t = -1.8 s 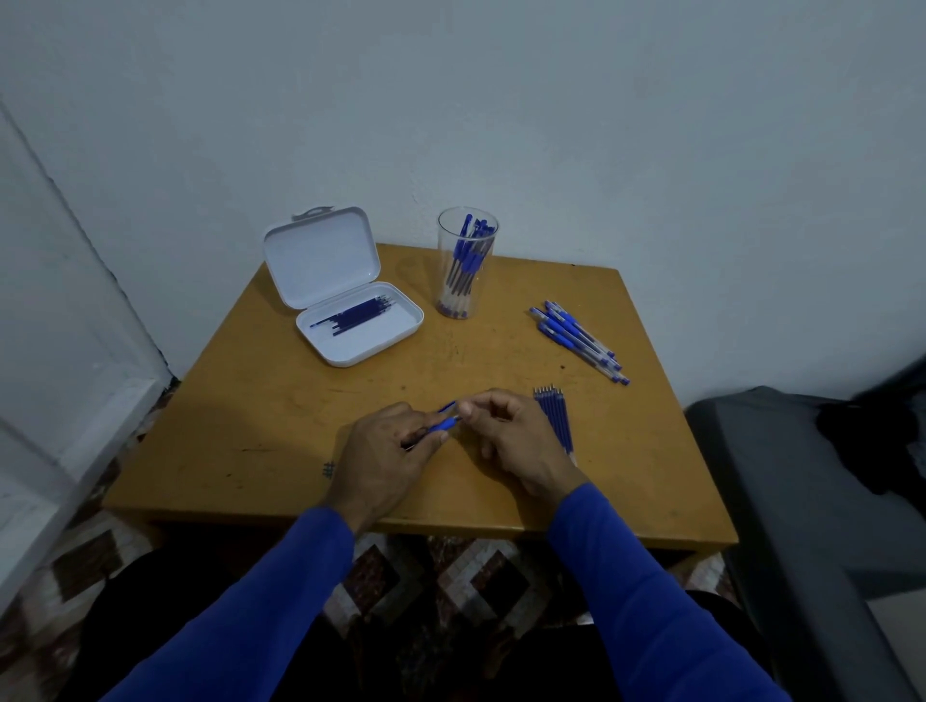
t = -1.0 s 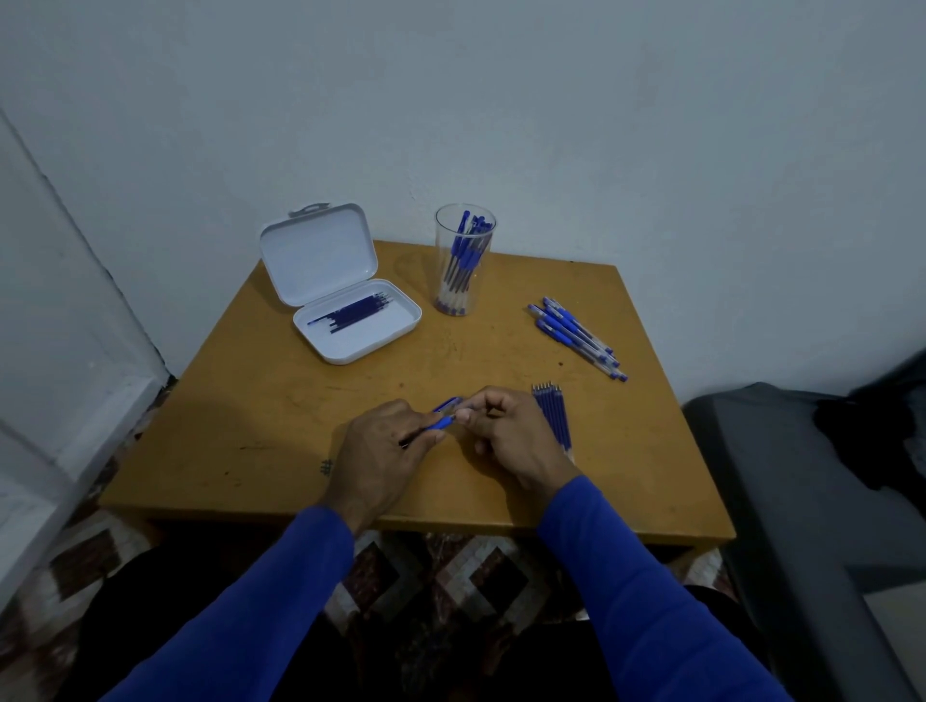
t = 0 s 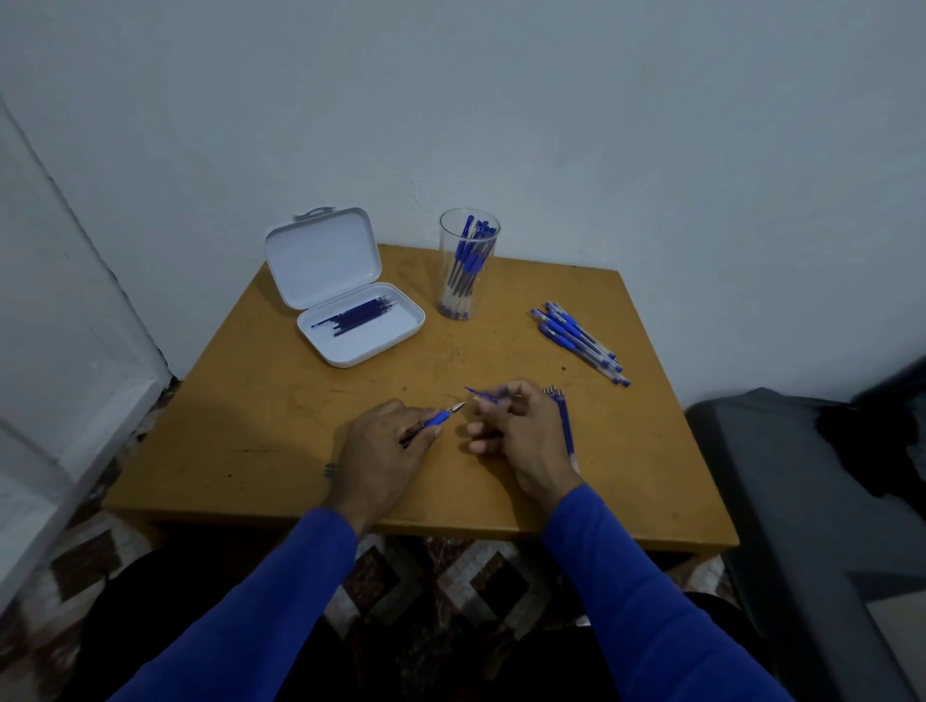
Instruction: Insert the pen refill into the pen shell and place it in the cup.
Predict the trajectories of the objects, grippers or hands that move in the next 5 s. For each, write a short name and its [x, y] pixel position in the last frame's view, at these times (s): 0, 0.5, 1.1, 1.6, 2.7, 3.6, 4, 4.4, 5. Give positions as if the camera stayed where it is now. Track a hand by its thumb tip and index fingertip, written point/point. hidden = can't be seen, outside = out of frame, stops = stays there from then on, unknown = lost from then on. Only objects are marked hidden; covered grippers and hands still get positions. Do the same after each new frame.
blue-grip gel pen: [418, 430] [424, 433] [424, 434] [426, 432] [475, 355] [490, 175] [466, 250] [466, 258] hidden
blue and clear pen cap: [485, 395] [480, 402] [470, 412] [467, 410] [497, 321] [507, 139] [474, 218] [476, 224] hidden
left hand: [437, 423]/[439, 405] [442, 432]/[444, 410] [442, 434]/[443, 413] [440, 435]/[437, 418] [455, 394]/[454, 367] [498, 368]/[489, 341] stops
right hand: [486, 401]/[489, 393] [482, 406]/[475, 392] [473, 414]/[472, 396] [471, 412]/[475, 403] [494, 325]/[501, 307] [505, 152]/[510, 127] [475, 204]/[473, 204] [487, 212]/[480, 213] [575, 341]/[571, 340]

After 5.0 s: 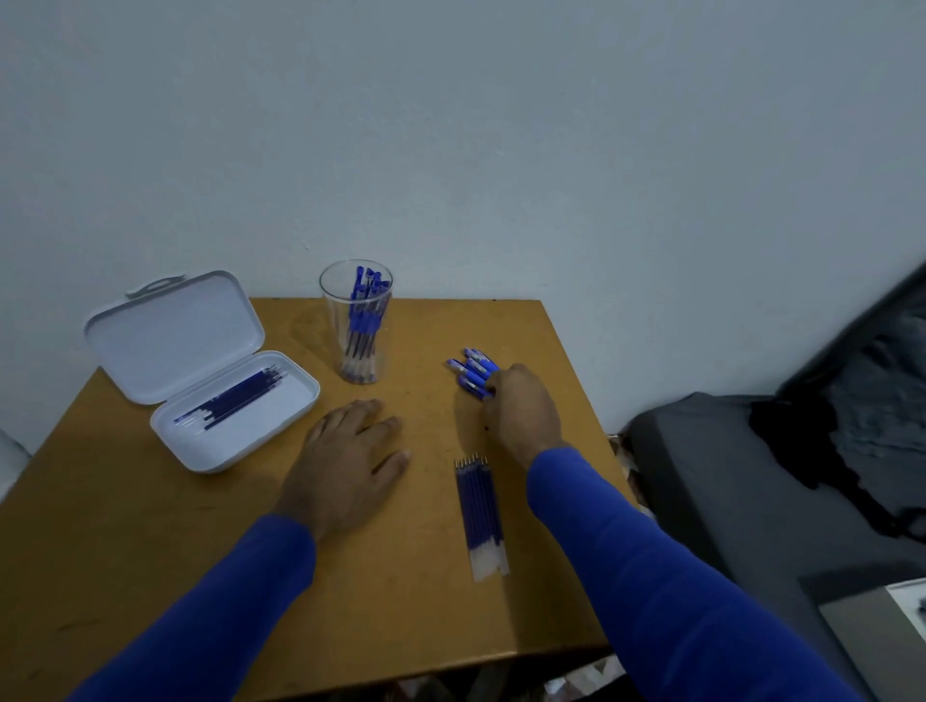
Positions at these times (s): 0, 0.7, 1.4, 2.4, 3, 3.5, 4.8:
blue-grip gel pen: hidden [484, 394] [400, 449] [317, 533] [314, 543] [318, 540] [307, 543]
blue and clear pen cap: hidden [448, 378] [392, 396] [331, 528] [334, 541] [342, 541] [311, 541]
left hand: [407, 446]/[400, 410] [407, 448]/[400, 412] [382, 463]/[389, 441] [334, 539]/[337, 532] [329, 544]/[330, 555] [327, 543]/[333, 544] [327, 550]/[329, 528]
right hand: [497, 394]/[494, 392] [481, 412]/[479, 401] [389, 424]/[395, 376] [343, 506]/[338, 504] [346, 520]/[341, 513] [354, 514]/[347, 511] [342, 500]/[357, 526]

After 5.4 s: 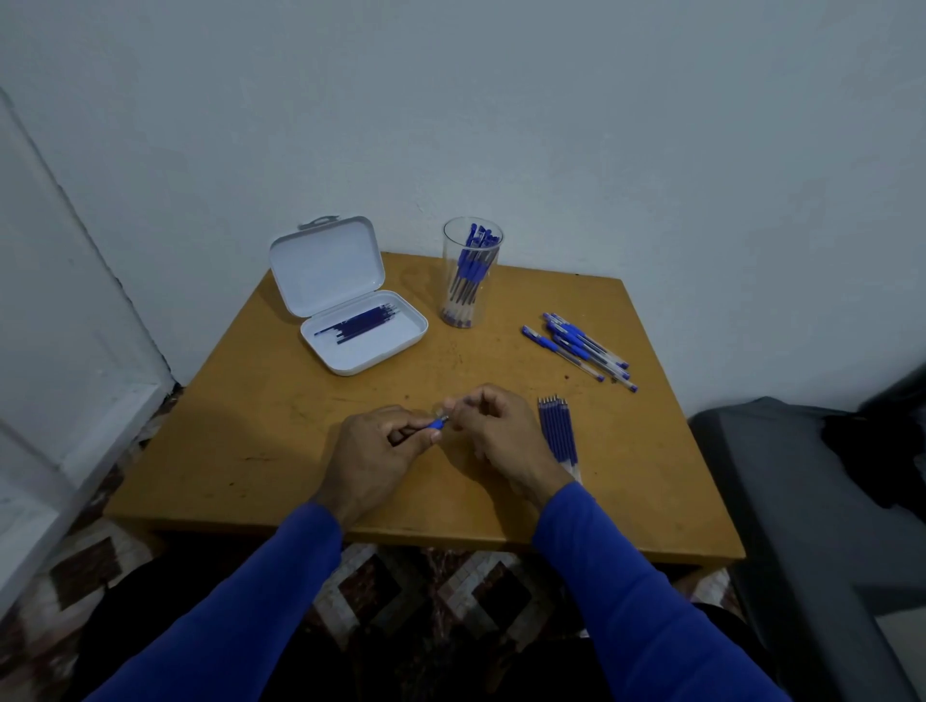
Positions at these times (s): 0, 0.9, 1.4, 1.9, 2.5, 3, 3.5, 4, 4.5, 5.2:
thin blue ink refill: hidden hidden hidden hidden hidden [449, 408] [457, 399] [476, 386] [534, 408] [535, 414]
right hand: [447, 403]/[452, 405] [453, 419]/[443, 396] [450, 406]/[451, 413] [467, 408]/[461, 401] [455, 420]/[457, 408] [461, 394]/[446, 408] [461, 393]/[452, 386] [470, 387]/[460, 382] [532, 406]/[544, 385] [537, 420]/[541, 411]

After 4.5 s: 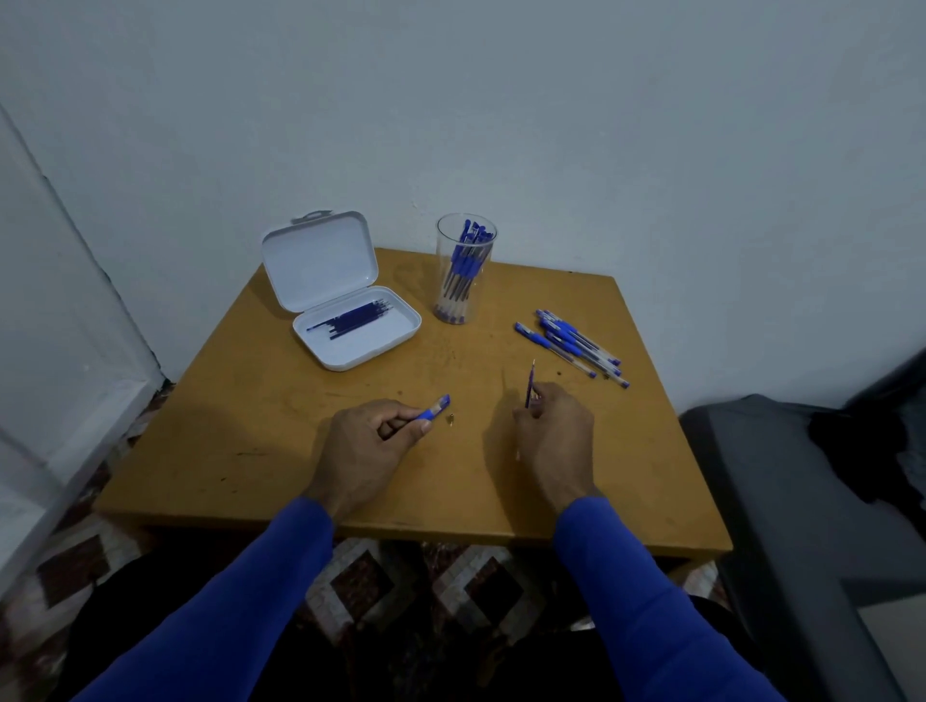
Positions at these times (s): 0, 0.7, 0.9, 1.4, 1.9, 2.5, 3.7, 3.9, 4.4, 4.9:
blue-grip gel pen: [407, 421] [407, 423] [407, 423] [408, 423] [408, 421] [378, 392] [257, 373] [256, 373] [307, 381] [395, 407]
thin blue ink refill: hidden hidden hidden hidden hidden hidden hidden [339, 315] [357, 321] [445, 339]
left hand: [426, 421]/[428, 413] [427, 424]/[428, 413] [427, 423]/[428, 413] [428, 425]/[429, 414] [426, 425]/[429, 415] [398, 391]/[400, 385] [275, 364]/[274, 360] [275, 363]/[276, 359] [329, 376]/[330, 368] [417, 402]/[418, 397]
right hand: [524, 402]/[537, 381] [530, 416]/[534, 407] [536, 417]/[538, 405] [533, 413]/[536, 405] [531, 410]/[538, 403] [457, 375]/[462, 368] [329, 344]/[323, 332] [334, 343]/[323, 326] [364, 323]/[344, 335] [439, 361]/[434, 368]

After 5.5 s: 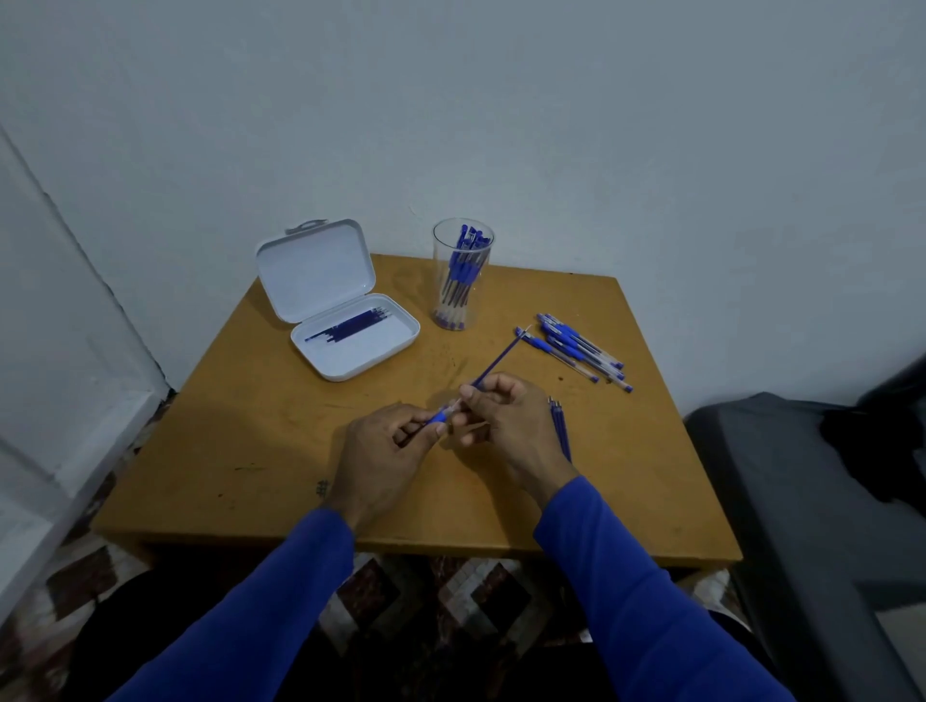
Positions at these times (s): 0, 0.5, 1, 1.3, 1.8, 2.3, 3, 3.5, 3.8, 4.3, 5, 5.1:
small metal pen tip: [449, 429] [449, 429] [449, 429] [449, 429] [452, 427] [466, 408] [457, 417] stops
thin blue ink refill: [486, 372] [481, 373] [463, 387] [443, 405] hidden hidden hidden hidden hidden hidden hidden hidden
right hand: [466, 388]/[464, 392] [462, 385]/[455, 392] [461, 374]/[450, 395] [479, 379]/[464, 392] [448, 420]/[447, 417] [472, 408]/[466, 401] [461, 405]/[457, 420] [457, 393]/[457, 424] [461, 410]/[452, 412] stops

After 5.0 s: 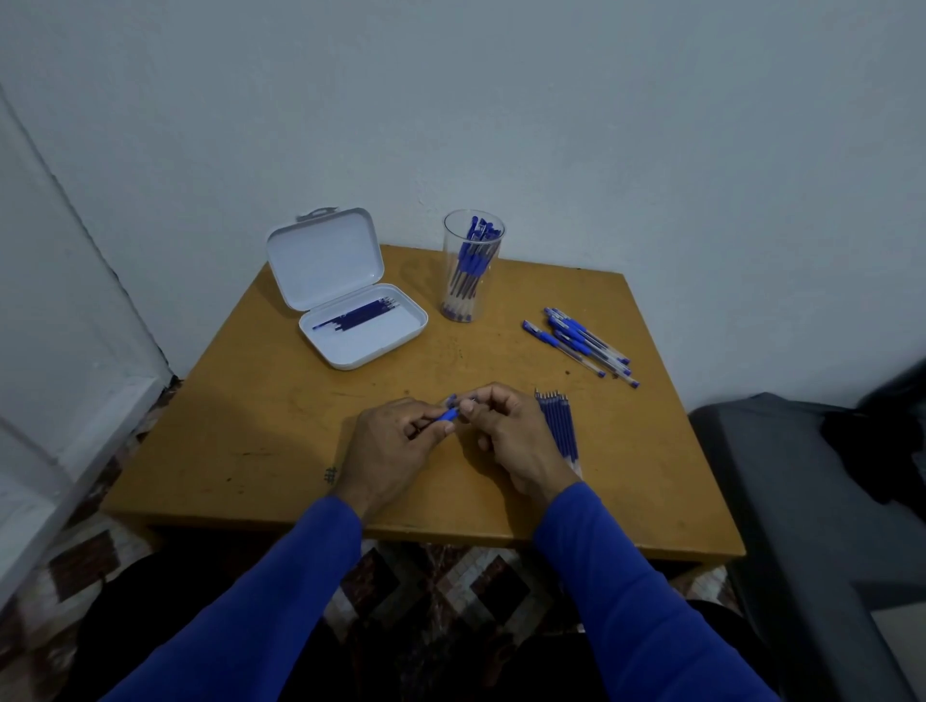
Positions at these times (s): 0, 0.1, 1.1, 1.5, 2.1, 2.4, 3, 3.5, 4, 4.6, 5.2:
blue-grip gel pen: [431, 423] [430, 423] [425, 416] [427, 420] [423, 418] [423, 416] [425, 414] [432, 407] [501, 242] [475, 224] [473, 257]
blue and clear pen cap: [451, 401] [451, 401] [476, 394] [487, 395] [481, 386] [477, 381] [461, 389] [464, 379] [524, 208] [487, 184] [486, 222]
left hand: [450, 423]/[449, 412] [448, 424]/[448, 412] [443, 415]/[445, 403] [446, 418]/[448, 407] [444, 416]/[444, 403] [443, 415]/[445, 402] [439, 413]/[443, 398] [450, 408]/[451, 405] [487, 364]/[472, 336] stops
right hand: [468, 400]/[459, 404] [466, 399]/[459, 406] [473, 394]/[473, 393] [486, 398]/[480, 385] [479, 383]/[479, 365] [480, 378]/[480, 360] [461, 391]/[459, 376] [459, 382]/[465, 361] [521, 212]/[522, 191] [488, 180]/[484, 169] [494, 213]/[486, 212]

